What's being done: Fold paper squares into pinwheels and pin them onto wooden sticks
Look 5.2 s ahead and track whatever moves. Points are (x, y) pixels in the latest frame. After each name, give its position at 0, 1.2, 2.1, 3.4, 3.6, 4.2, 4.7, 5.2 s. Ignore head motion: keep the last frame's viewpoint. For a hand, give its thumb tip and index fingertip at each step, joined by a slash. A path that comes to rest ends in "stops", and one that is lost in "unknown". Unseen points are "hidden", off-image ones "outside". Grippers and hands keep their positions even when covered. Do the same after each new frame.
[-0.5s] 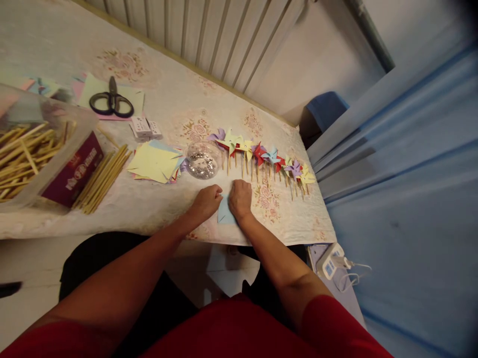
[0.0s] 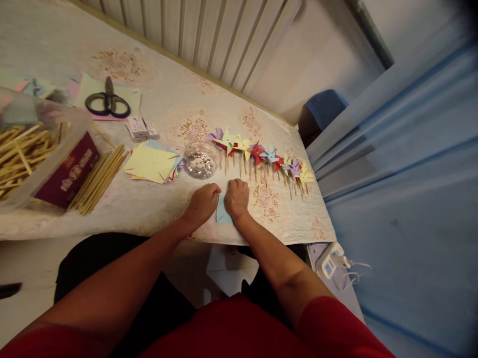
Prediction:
left hand: (215, 194)/(220, 194) (218, 207)/(220, 207) (217, 206)/(220, 207) (217, 206)/(215, 202) (218, 206)/(215, 202) (217, 205)/(214, 200) (217, 206)/(214, 200) (222, 204)/(224, 206)
right hand: (232, 188)/(229, 186) (232, 189)/(229, 187) (232, 187)/(229, 186) (238, 176)/(232, 176) (234, 177)/(228, 176) (222, 182)/(220, 181) (227, 176)/(221, 176) (235, 189)/(232, 183)

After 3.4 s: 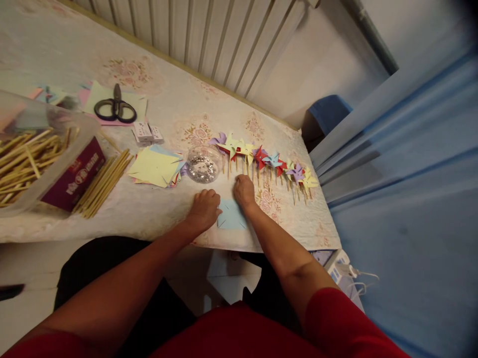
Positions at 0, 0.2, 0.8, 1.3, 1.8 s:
left hand: (219, 211)/(217, 207) (220, 210)/(217, 206) (219, 210)/(216, 204) (219, 211)/(216, 205) (224, 208)/(226, 211)
right hand: (240, 180)/(235, 180) (236, 182)/(231, 180) (224, 186)/(222, 185) (229, 180)/(224, 180) (237, 194)/(234, 188)

